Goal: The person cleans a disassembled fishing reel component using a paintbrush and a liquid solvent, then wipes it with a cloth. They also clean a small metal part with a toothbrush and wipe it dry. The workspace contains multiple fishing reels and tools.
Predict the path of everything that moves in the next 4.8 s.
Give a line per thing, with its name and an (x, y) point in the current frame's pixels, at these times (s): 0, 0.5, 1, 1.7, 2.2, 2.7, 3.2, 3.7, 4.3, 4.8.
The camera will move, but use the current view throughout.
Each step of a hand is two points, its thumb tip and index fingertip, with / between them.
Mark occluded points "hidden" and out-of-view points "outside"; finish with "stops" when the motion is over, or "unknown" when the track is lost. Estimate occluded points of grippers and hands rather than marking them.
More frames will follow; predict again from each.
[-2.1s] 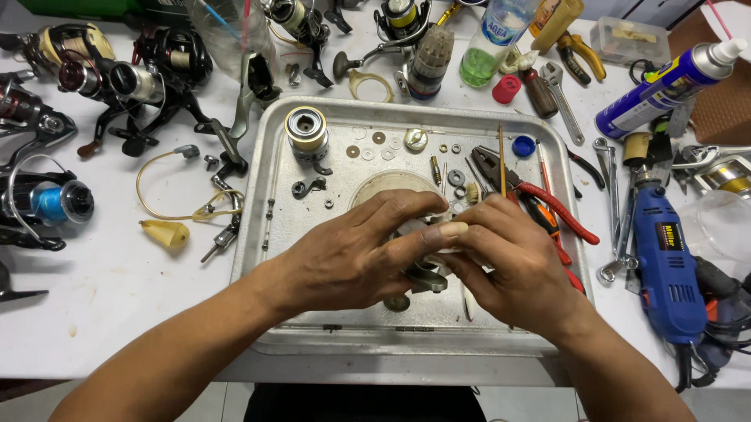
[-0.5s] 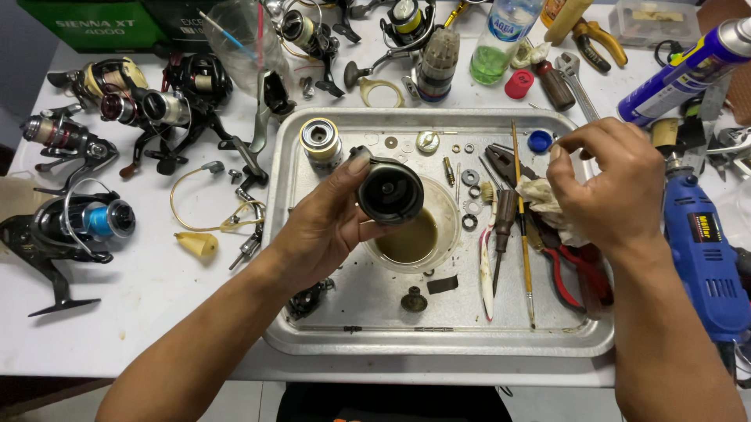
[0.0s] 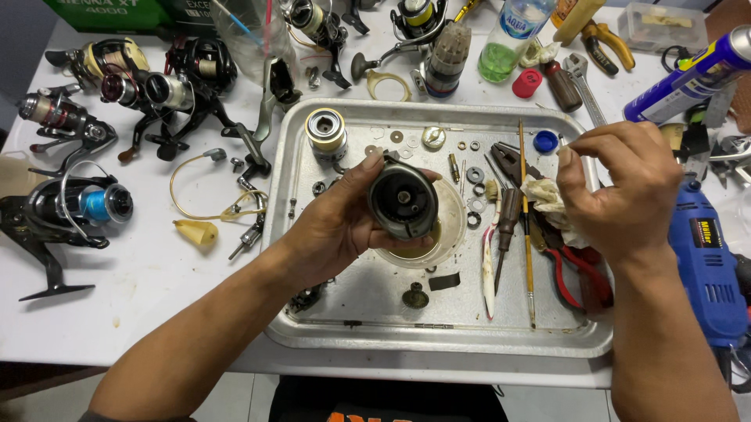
grey metal reel rotor: (404, 199) (395, 190) (399, 198) (411, 208) (411, 209) (407, 211) (405, 219) (389, 198) (369, 196) (384, 226)
stained white cloth: (546, 202) (556, 207) (585, 184) (447, 264) (452, 286) (475, 233) (464, 211) (538, 169) (457, 231) (541, 167)
left hand: (376, 157)/(430, 181) (370, 189)/(416, 157) (373, 215)/(415, 168) (415, 256)/(422, 175) (422, 257)/(424, 176) (413, 253)/(418, 184) (405, 207)/(409, 223) (356, 161)/(403, 203) (342, 151)/(402, 216) (359, 197)/(431, 224)
right hand: (565, 146)/(571, 154) (543, 206)/(553, 162) (595, 164)/(607, 150) (432, 262)/(430, 241) (435, 256)/(439, 253) (441, 236)/(438, 223) (445, 214)/(437, 218) (546, 150)/(543, 135) (478, 251)/(462, 224) (537, 160)/(535, 140)

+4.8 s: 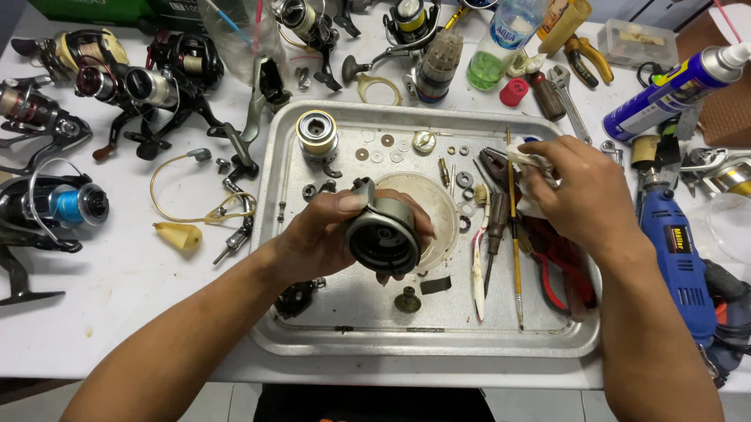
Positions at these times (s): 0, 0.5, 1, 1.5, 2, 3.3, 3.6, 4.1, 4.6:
grey metal reel rotor: (383, 232) (414, 229) (418, 229) (428, 239) (403, 209) (413, 222) (418, 226) (409, 241) (405, 245)
stained white cloth: (530, 176) (474, 243) (473, 239) (506, 249) (573, 191) (544, 184) stops
left hand: (359, 203)/(428, 231) (402, 259)/(432, 205) (410, 274)/(434, 200) (416, 286)/(443, 205) (363, 225)/(406, 170) (413, 274)/(426, 195) (427, 271)/(429, 206) (432, 279)/(431, 229) (427, 289)/(427, 232)
right hand: (526, 169)/(525, 149) (461, 244)/(463, 223) (471, 237)/(463, 225) (469, 236)/(469, 220) (552, 158)/(547, 149) (549, 155)/(556, 137) (496, 212)/(504, 194) (445, 270)/(434, 255) (455, 261)/(433, 254)

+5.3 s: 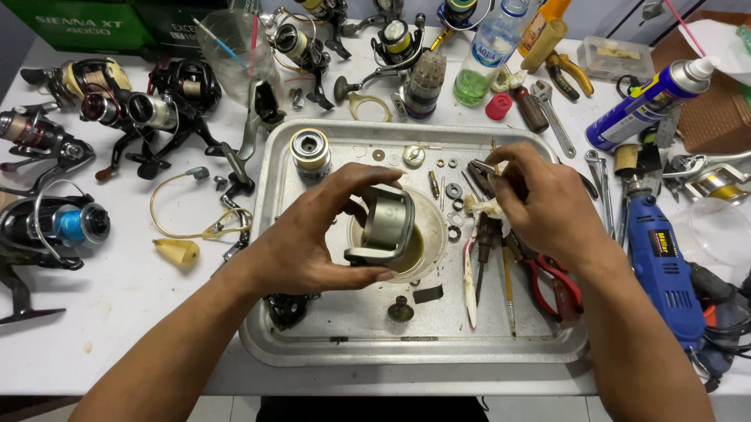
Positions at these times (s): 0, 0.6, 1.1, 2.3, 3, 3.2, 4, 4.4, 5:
grey metal reel rotor: (385, 226) (409, 257) (406, 265) (400, 251) (394, 241) (367, 210) (365, 206) (364, 213) (343, 194)
thin wooden toothpick: (483, 166) hidden hidden hidden hidden hidden hidden hidden (634, 166)
left hand: (389, 275)/(397, 174) (423, 331)/(410, 204) (439, 323)/(422, 224) (426, 284)/(436, 243) (411, 297)/(412, 225) (370, 218)/(360, 138) (377, 257)/(360, 139) (375, 258)/(358, 131) (273, 181)/(352, 146)
right hand: (496, 182)/(493, 161) (434, 290)/(429, 215) (418, 272)/(428, 225) (454, 276)/(460, 241) (515, 171)/(517, 162) (526, 162)/(532, 152) (628, 140)/(635, 136) (615, 143)/(620, 142) (612, 146)/(616, 145)

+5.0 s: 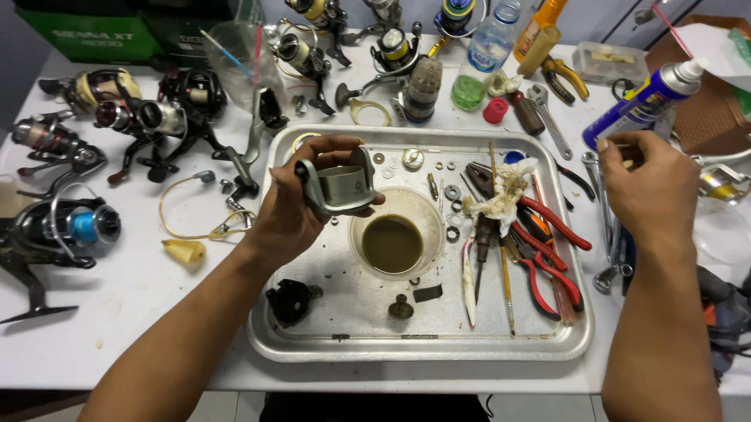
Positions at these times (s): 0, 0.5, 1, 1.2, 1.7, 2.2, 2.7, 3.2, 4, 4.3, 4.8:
grey metal reel rotor: (341, 185) (205, 143) (170, 199) (172, 204) (188, 208) (190, 208) (200, 208) stops
curved gold bail wire: (161, 207) (161, 207) (161, 207) (161, 207) (161, 207) (161, 207) (161, 207) (161, 207) (164, 221) (157, 205) (147, 191)
yellowish plastic cover piece: (185, 252) (185, 252) (185, 252) (185, 252) (185, 252) (185, 252) (193, 257) (174, 273) (189, 276) stops
left hand: (276, 175)/(351, 145) (152, 142)/(198, 96) (196, 217)/(171, 161) (192, 228)/(181, 166) (186, 238)/(202, 182) (214, 224)/(205, 189) (235, 237)/(226, 210) (198, 284)/(189, 271) (162, 200)/(162, 212) (152, 202)/(158, 205) (158, 181)/(157, 184)
right hand: (605, 143)/(609, 143) (603, 142)/(604, 143) (600, 142)/(599, 142) (602, 141)/(600, 142) (602, 141)/(600, 141) (603, 142)/(600, 144) (601, 143)/(599, 143) (603, 142)/(601, 142) (598, 142)/(599, 143) (594, 143)/(595, 143) (591, 142)/(590, 140)

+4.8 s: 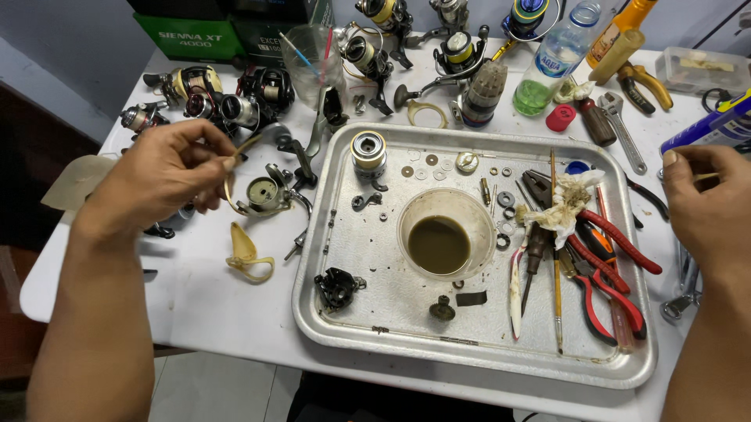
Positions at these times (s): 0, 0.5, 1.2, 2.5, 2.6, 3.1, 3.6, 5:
curved gold bail wire: (229, 170) (377, 208) (460, 207) (456, 206) (454, 202) (459, 198) (465, 182) (462, 193)
white and pink toothbrush: (515, 275) (515, 275) (515, 275) (515, 275) (515, 275) (522, 275) (526, 266) (534, 267)
left hand: (235, 163)/(234, 166) (384, 197)/(382, 196) (455, 215)/(442, 217) (449, 212)/(442, 212) (449, 213)/(443, 212) (452, 210)/(444, 206) (462, 201)/(455, 198) (462, 201)/(444, 195)
right hand: (673, 154)/(672, 152) (657, 155)/(660, 152) (626, 163)/(628, 159) (539, 294)/(519, 281) (539, 298)/(524, 286) (533, 306)/(518, 296) (518, 302)/(518, 297) (558, 318)/(545, 307)

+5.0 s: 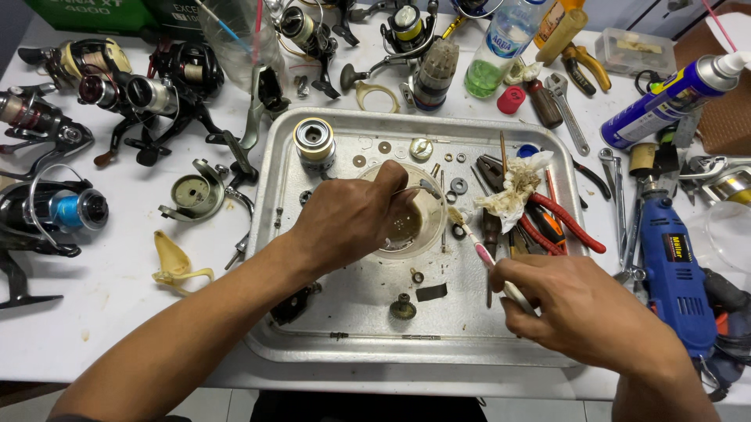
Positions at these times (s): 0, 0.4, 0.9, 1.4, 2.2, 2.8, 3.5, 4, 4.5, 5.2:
curved gold bail wire: (413, 188) (381, 151) (372, 141) (374, 137) (374, 140) (370, 139) (342, 122) (343, 123) (342, 148) (361, 194)
white and pink toothbrush: (487, 258) (502, 268) (425, 230) (439, 254) (411, 264) (420, 254) (446, 252) (463, 235) (453, 245) (412, 210)
left hand: (413, 197)/(394, 191) (377, 154)/(368, 155) (368, 145)/(356, 147) (367, 140)/(358, 143) (372, 147)/(361, 148) (365, 143)/(355, 146) (340, 124)/(343, 135) (340, 124)/(341, 136) (332, 128)/(351, 118) (368, 139)/(388, 167)
right hand: (512, 310)/(499, 300) (555, 326)/(520, 274) (460, 252)/(436, 233) (464, 289)/(453, 257) (430, 297)/(422, 271) (439, 294)/(429, 256) (470, 273)/(460, 244) (518, 268)/(502, 236) (495, 291)/(475, 256) (409, 257)/(426, 202)

